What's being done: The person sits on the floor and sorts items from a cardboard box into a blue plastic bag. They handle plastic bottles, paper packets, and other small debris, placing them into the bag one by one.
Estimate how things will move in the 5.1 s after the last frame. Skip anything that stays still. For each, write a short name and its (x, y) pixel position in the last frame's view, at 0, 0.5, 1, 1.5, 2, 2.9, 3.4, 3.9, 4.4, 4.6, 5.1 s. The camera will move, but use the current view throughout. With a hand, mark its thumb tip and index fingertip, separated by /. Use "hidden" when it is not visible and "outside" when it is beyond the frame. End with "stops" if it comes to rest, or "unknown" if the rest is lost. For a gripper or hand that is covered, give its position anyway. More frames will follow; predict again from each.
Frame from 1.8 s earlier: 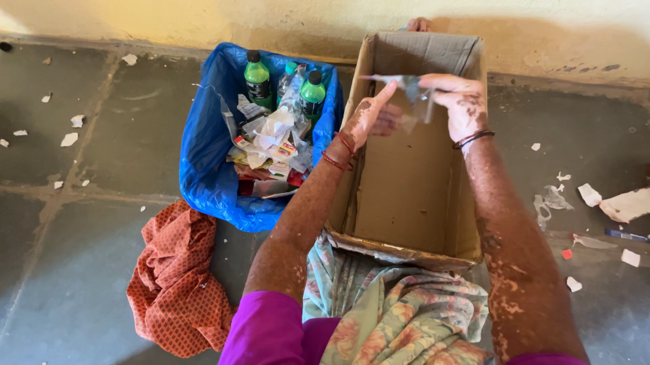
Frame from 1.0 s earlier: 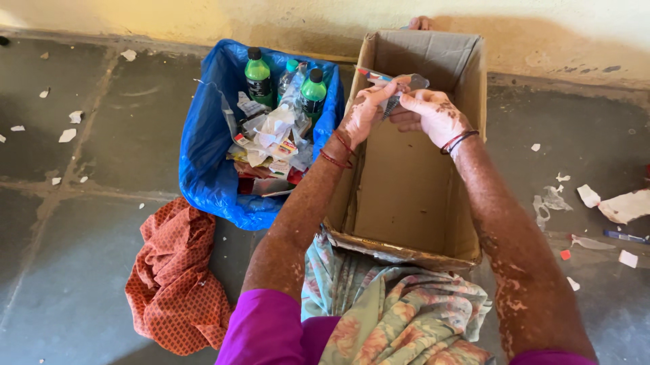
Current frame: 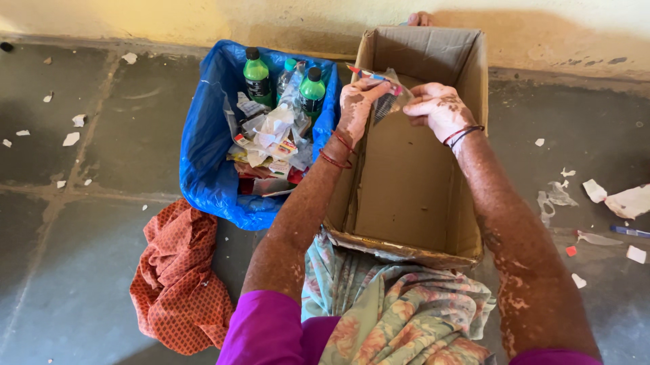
clear plastic wrapper with red and blue print: (386, 89) (405, 92) (405, 91) (415, 84) (435, 70) (405, 122) (405, 122) (396, 111) (412, 78) (389, 68) (346, 56)
left hand: (389, 87)/(391, 84) (395, 92)/(389, 93) (392, 92)/(392, 90) (376, 82)/(378, 82) (383, 90)/(381, 84) (386, 113)/(400, 109) (396, 105)/(396, 98) (389, 101)/(393, 84) (381, 87)/(378, 88) (398, 89)/(392, 91) (347, 74)/(342, 81)
right hand: (409, 107)/(409, 94) (420, 87)/(422, 85) (419, 96)/(421, 93) (445, 82)/(444, 81) (451, 87)/(458, 81) (407, 102)/(401, 100) (409, 107)/(409, 103) (401, 123)/(406, 102) (418, 78)/(419, 81) (401, 87)/(400, 81) (406, 76)/(405, 77)

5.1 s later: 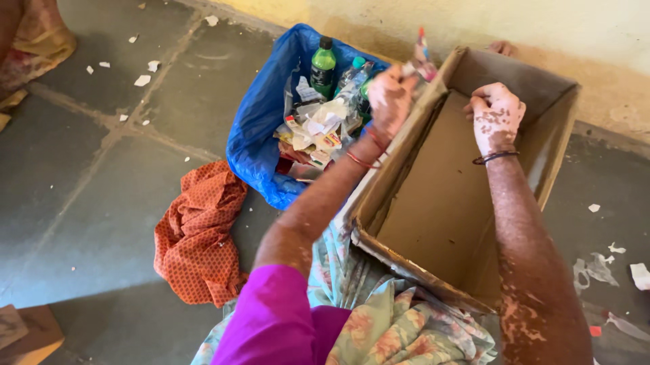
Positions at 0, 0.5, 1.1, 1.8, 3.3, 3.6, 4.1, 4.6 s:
clear plastic wrapper with red and blue print: (418, 63) (336, 133) (336, 133) (336, 133) hidden hidden hidden hidden
blue plastic bag: (300, 118) (300, 118) (315, 121) (318, 123) (242, 81) (421, 146) (475, 207) (482, 211)
left hand: (418, 77)/(411, 83) (322, 113)/(306, 102) (229, 134)/(249, 141) (243, 124)/(235, 124) (131, 115)/(152, 103) (279, 90)/(298, 79) (451, 177)/(476, 158) (481, 209)/(498, 163)
right hand: (476, 96)/(475, 96) (477, 89)/(476, 89) (389, 102)/(395, 97) (389, 103)/(400, 101) (372, 60)/(379, 56) (512, 167)/(526, 167) (566, 194)/(577, 201) (537, 109)/(565, 105)

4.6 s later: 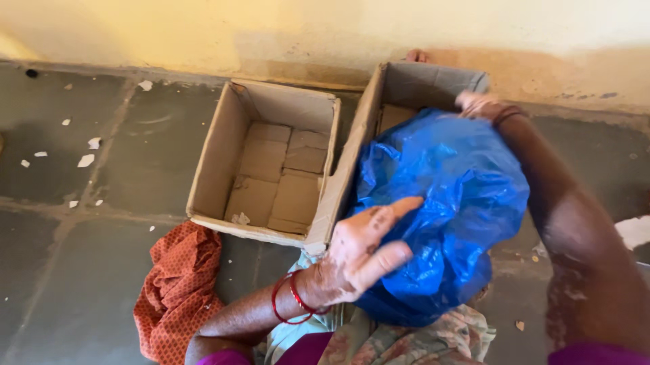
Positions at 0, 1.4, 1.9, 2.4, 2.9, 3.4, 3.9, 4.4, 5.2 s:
blue plastic bag: (439, 213) (450, 86) (345, 124) (253, 161) (236, 153) (249, 164) (257, 186) (272, 164) (269, 158)
left hand: (405, 254)/(405, 205) (364, 142)/(379, 129) (207, 157)/(205, 143) (259, 247)/(259, 233) (272, 208)/(196, 174) (199, 260)/(171, 237) (228, 224)/(192, 201) (204, 127)/(200, 120) (208, 161)/(206, 160)
right hand: (454, 103)/(477, 92) (469, 5)/(491, 5) (312, 44)/(333, 39) unknown

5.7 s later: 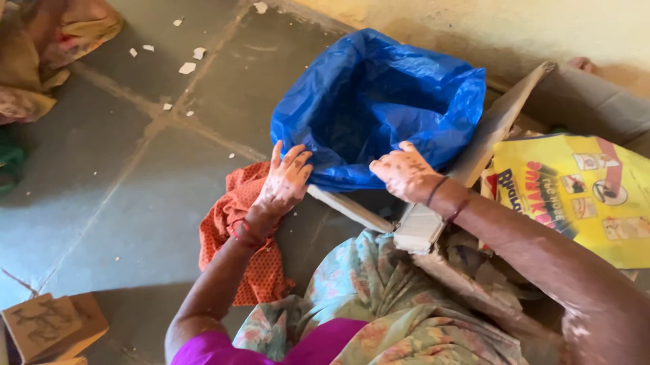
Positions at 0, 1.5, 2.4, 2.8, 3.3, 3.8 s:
blue plastic bag: (376, 109) (382, 122) (377, 123) stops
large cardboard box: (533, 198) (553, 190) (547, 203) stops
left hand: (307, 181)/(311, 162) (312, 196)/(312, 178) (281, 160)/(282, 160) (279, 156)/(280, 154) (272, 149)/(278, 153) (274, 139)/(261, 130)
right hand: (387, 179)/(378, 170) (400, 177)/(391, 173) (391, 220)/(388, 214) (392, 216)/(389, 208) (393, 210)/(383, 212) (377, 221)/(376, 224)

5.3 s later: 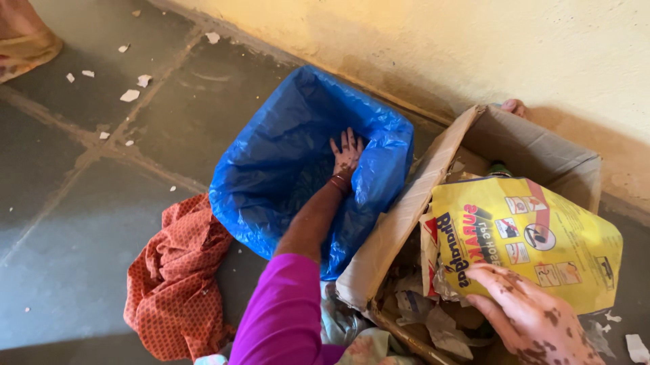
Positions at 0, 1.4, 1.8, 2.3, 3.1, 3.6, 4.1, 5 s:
blue plastic bag: (310, 170) (324, 190) stops
yellow Bharatgas packet: (523, 243) (549, 253) outside (540, 185) (353, 141) (327, 174) (322, 190) (326, 192)
left hand: (360, 149)/(360, 130) (497, 184)/(484, 186) (485, 180)/(494, 167) (473, 176)/(460, 152) (301, 117)/(303, 111) (294, 156)/(296, 156) (359, 198)/(350, 167) (345, 187)/(334, 167)
right hand: (473, 306)/(471, 271) (482, 248)/(499, 227) outside (558, 226)/(578, 216) (546, 216)/(574, 209) (535, 217)/(558, 209) (527, 214)/(547, 205) (478, 226)/(498, 209)

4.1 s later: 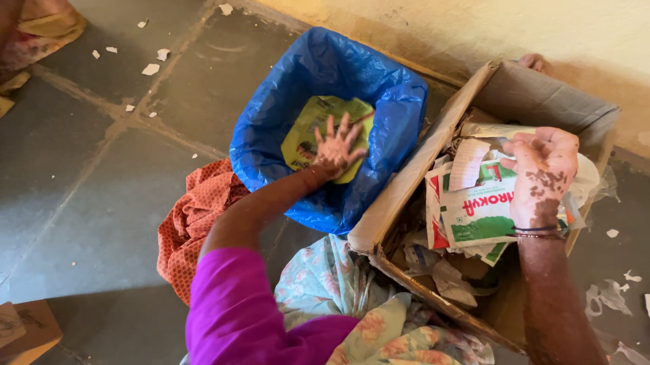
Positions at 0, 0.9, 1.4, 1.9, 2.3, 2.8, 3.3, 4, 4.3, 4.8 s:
white paper slip: (467, 164) (467, 164) (489, 133) (507, 126) (347, 88) (325, 139) (325, 139) hidden hidden hidden
green and white Arokya milk packet: (481, 206) (481, 206) (481, 206) (481, 206) (472, 211) (473, 134) (460, 146) (335, 130) (328, 149) (326, 145)
narrow green and white Arokya milk packet: (487, 251) (487, 251) (487, 251) (487, 251) (487, 251) (487, 251) (487, 251) (458, 248) (452, 248) (453, 248)
left hand: (363, 150)/(354, 120) (350, 143)/(339, 125) (470, 146)/(468, 123) (463, 132)/(459, 135) (335, 109)/(333, 112) (336, 134)/(345, 133) (416, 165)/(417, 143) (317, 132)/(302, 135) (311, 132)/(294, 129) (312, 131)/(302, 129)
right hand: (519, 140)/(538, 131) (474, 160)/(494, 143) (513, 131)/(510, 131) (507, 135)/(508, 135) (472, 185)/(476, 161) (518, 136)/(522, 138) (503, 144)/(497, 141) (463, 218)/(459, 201) (466, 218)/(463, 208) (452, 210)/(449, 205)

